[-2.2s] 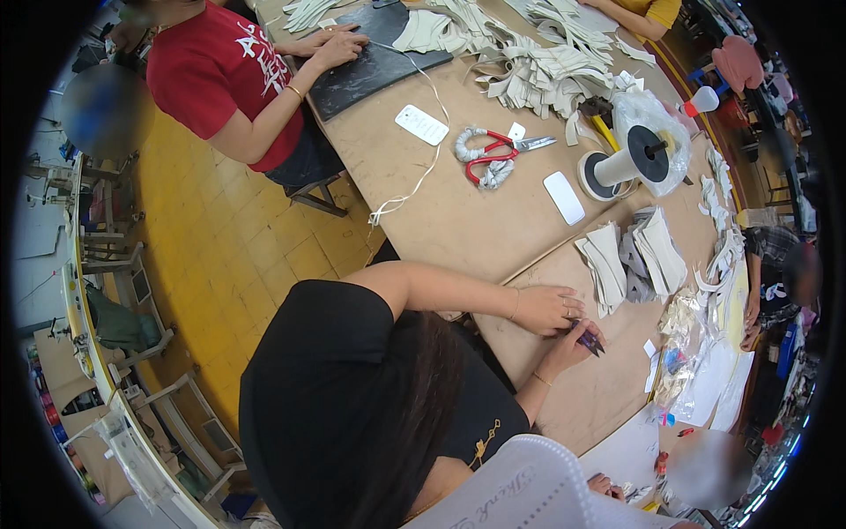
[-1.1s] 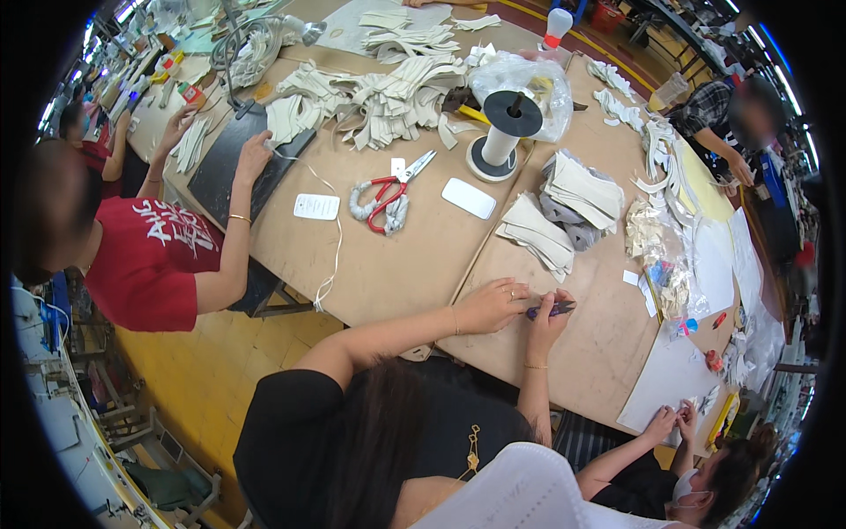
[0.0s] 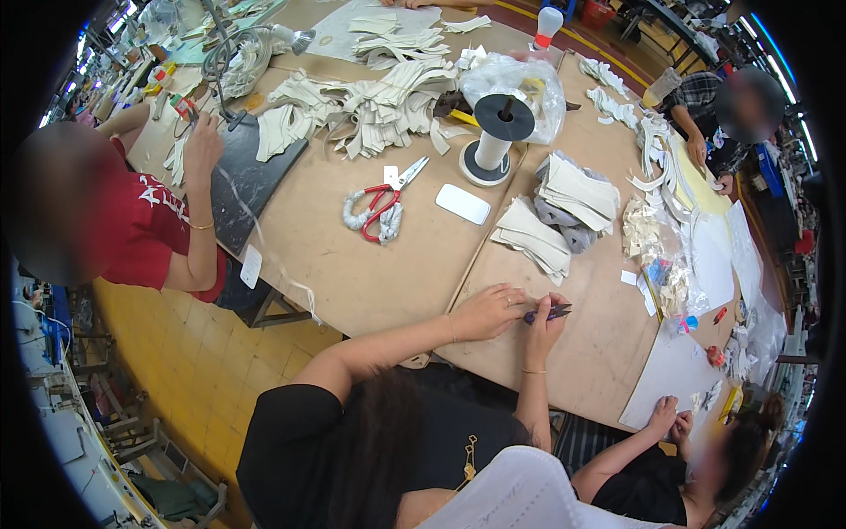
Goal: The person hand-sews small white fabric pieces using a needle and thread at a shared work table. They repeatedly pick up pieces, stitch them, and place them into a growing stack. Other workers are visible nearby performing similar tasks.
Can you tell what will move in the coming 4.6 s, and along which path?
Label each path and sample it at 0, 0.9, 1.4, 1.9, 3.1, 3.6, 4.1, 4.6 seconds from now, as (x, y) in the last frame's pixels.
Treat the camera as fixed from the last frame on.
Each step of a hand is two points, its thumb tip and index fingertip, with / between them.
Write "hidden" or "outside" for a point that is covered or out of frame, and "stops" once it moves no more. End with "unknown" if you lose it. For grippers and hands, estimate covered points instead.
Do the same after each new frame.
left hand: (511, 321)/(521, 313) (482, 327)/(490, 311) (520, 324)/(534, 297) (393, 101)/(390, 77) (519, 317)/(532, 299) stops
right hand: (547, 297)/(547, 295) (555, 300)/(543, 298) (545, 296)/(534, 301) (540, 294)/(530, 300) (544, 295)/(538, 296) stops

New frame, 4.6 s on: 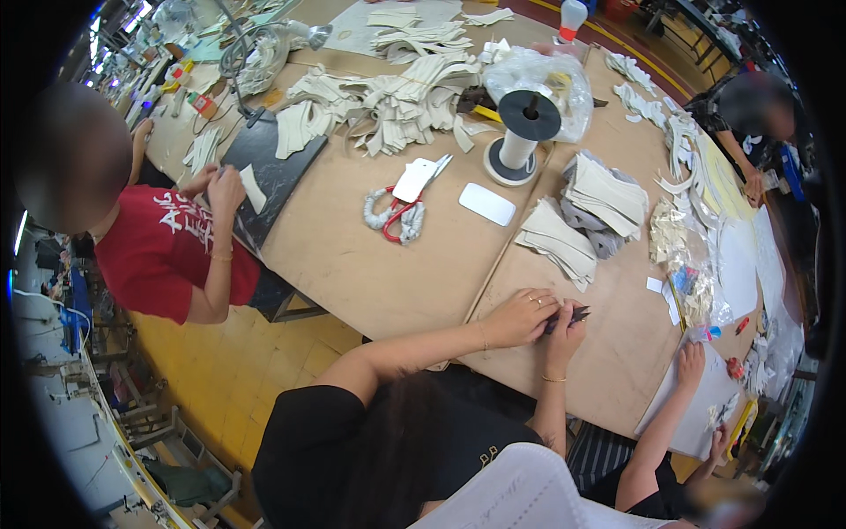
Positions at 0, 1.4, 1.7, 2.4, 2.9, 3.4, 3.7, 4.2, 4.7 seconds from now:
purple thread snips: (566, 317) (569, 321) (567, 319) (541, 318) (531, 314) (530, 317) (531, 317) (532, 311) (523, 310)
thin bundle of white fabric pieces: hidden hidden hidden hidden (488, 10) (488, 10) (478, 53) (515, 246) (630, 282)
left hand: (543, 325)/(558, 305) (488, 233)/(498, 220) (549, 313)/(557, 304) (425, 90)/(434, 100) (458, 43)/(463, 59) (441, 23)/(458, 50) (473, 44)/(471, 43) (491, 252)/(501, 235) (465, 161)/(470, 149)
right hand: (568, 304)/(562, 302) (570, 306)/(563, 304) (570, 303)/(562, 301) (541, 305)/(535, 303) (529, 301)/(522, 301) (527, 303)/(522, 305) (528, 304)/(522, 307) (503, 300)/(516, 282) (641, 293)/(654, 296)

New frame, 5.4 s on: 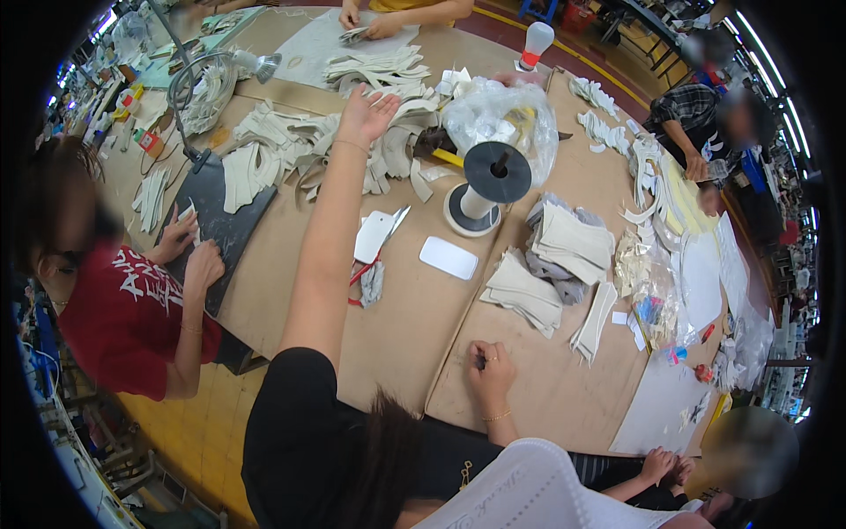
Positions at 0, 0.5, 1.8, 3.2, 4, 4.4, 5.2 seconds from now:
purple thread snips: (480, 357) (480, 363) (492, 375) (498, 396) (527, 336) (576, 382) hidden
thick stack of white fabric pieces: (357, 34) (395, 87) (467, 331) (470, 366) (506, 357) (500, 345) (494, 343)
left hand: (363, 82)/(380, 93) (361, 59)/(394, 73) (472, 352)/(478, 341) (474, 364)/(484, 335) (475, 343)/(468, 327) (460, 333)/(438, 325) (484, 212)/(478, 217)
right hand: (476, 352)/(476, 347) (476, 356)/(477, 352) (466, 371)/(483, 355) (475, 387)/(478, 365) (507, 368)/(512, 336) (565, 378)/(565, 372) unknown

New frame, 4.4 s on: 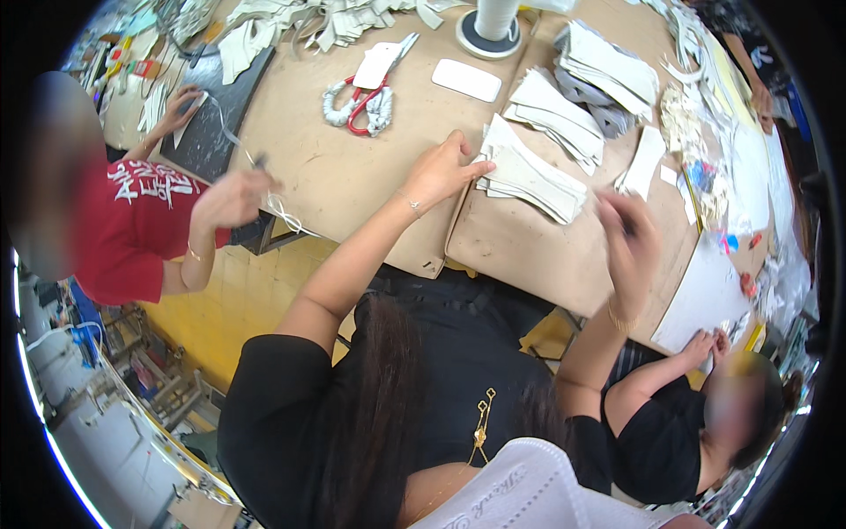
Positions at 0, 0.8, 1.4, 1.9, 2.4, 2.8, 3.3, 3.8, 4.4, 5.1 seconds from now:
purple thread snips: (625, 222) hidden hidden (580, 150) (574, 370) (575, 316) (568, 225) (545, 121) (544, 97) (541, 71)
length of narrow white tape: hidden (489, 29) (512, 214) (566, 261) (537, 301) (532, 235) (535, 191) (535, 191) (528, 162) (524, 160)
left hand: (486, 164)/(461, 158) (501, 29)/(496, 38) (491, 349)/(483, 339) (526, 399)/(527, 382) (410, 32)/(410, 38) (442, 7)/(430, 1) outside (461, 12)/(455, 8) (447, 5)/(439, 9) outside

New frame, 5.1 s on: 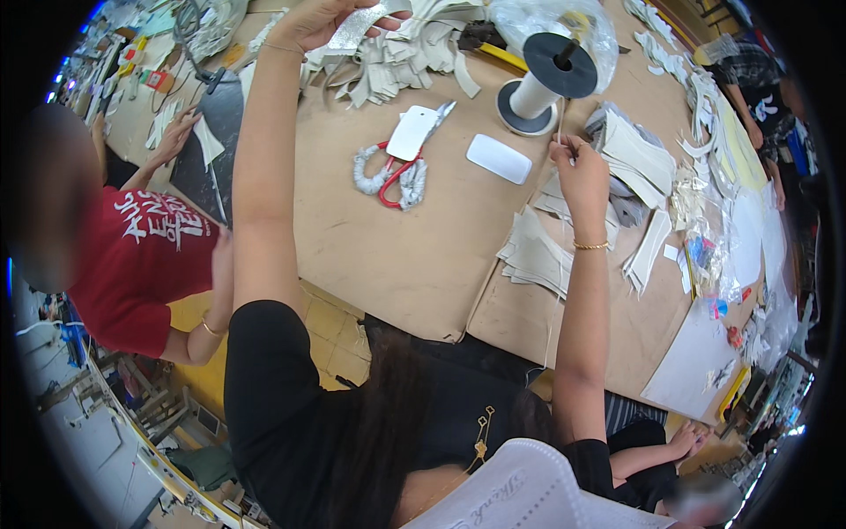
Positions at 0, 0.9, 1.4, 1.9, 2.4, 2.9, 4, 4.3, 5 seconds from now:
purple thread snips: (571, 156) (576, 165) (582, 170) (577, 169) (596, 208) hidden hidden hidden hidden
length of narrow white tape: (555, 264) (559, 247) (562, 247) (558, 252) (554, 209) (613, 405) (581, 454) (535, 467) (518, 439)
left hand: (367, 4)/(366, 7) outside outside (466, 73)/(461, 70) (547, 126)/(544, 140) (555, 136)/(563, 146) (544, 220)/(574, 210) (523, 126)/(548, 142) (540, 122)/(543, 136)
right hand: (555, 145)/(561, 139) (559, 153)/(563, 149) (564, 161)/(570, 156) (554, 161)/(556, 156) (573, 199)/(565, 206) (587, 485)/(580, 478) outside outside outside

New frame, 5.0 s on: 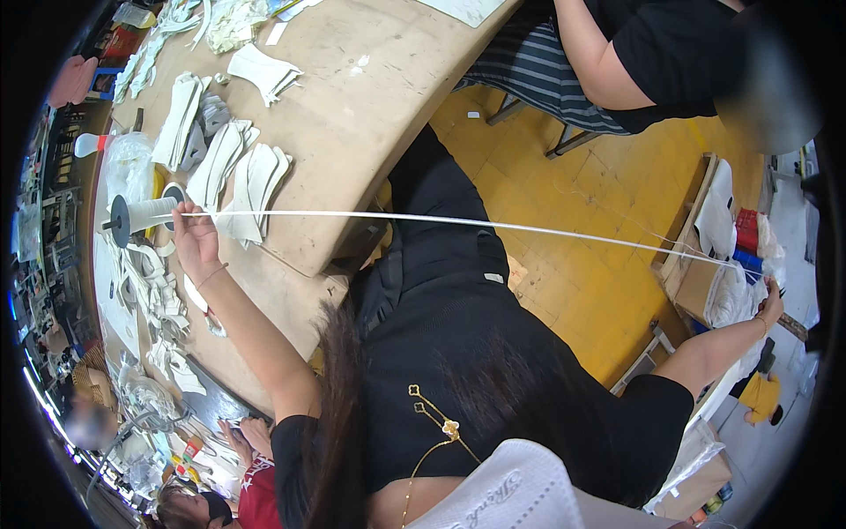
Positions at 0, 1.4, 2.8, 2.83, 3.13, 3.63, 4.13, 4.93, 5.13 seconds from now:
purple thread snips: hidden hidden hidden hidden hidden hidden (215, 206) (643, 18) (708, 61)
length of narrow white tape: (489, 224) (440, 134) (268, 250) (266, 252) (262, 239) (262, 236) (304, 246) (499, 130) (583, 142)
single white fabric piece: hidden (254, 202) (254, 202) (254, 202) (254, 202) (254, 202) (251, 200) (246, 196) (252, 179)
left hand: (169, 214)/(183, 203) (529, 243)/(524, 235) (230, 244)/(243, 231) (231, 243)/(243, 231) (230, 238)/(244, 227) (233, 237)/(247, 224) (242, 227)/(254, 215) (256, 208)/(239, 208) (258, 200)/(240, 198)
right hand: (772, 277)/(767, 281) (618, 164)/(623, 173) (203, 178)/(180, 190) (187, 186)/(167, 200) (178, 197)/(165, 213) (175, 199)/(166, 213) (214, 229)/(232, 226) unknown

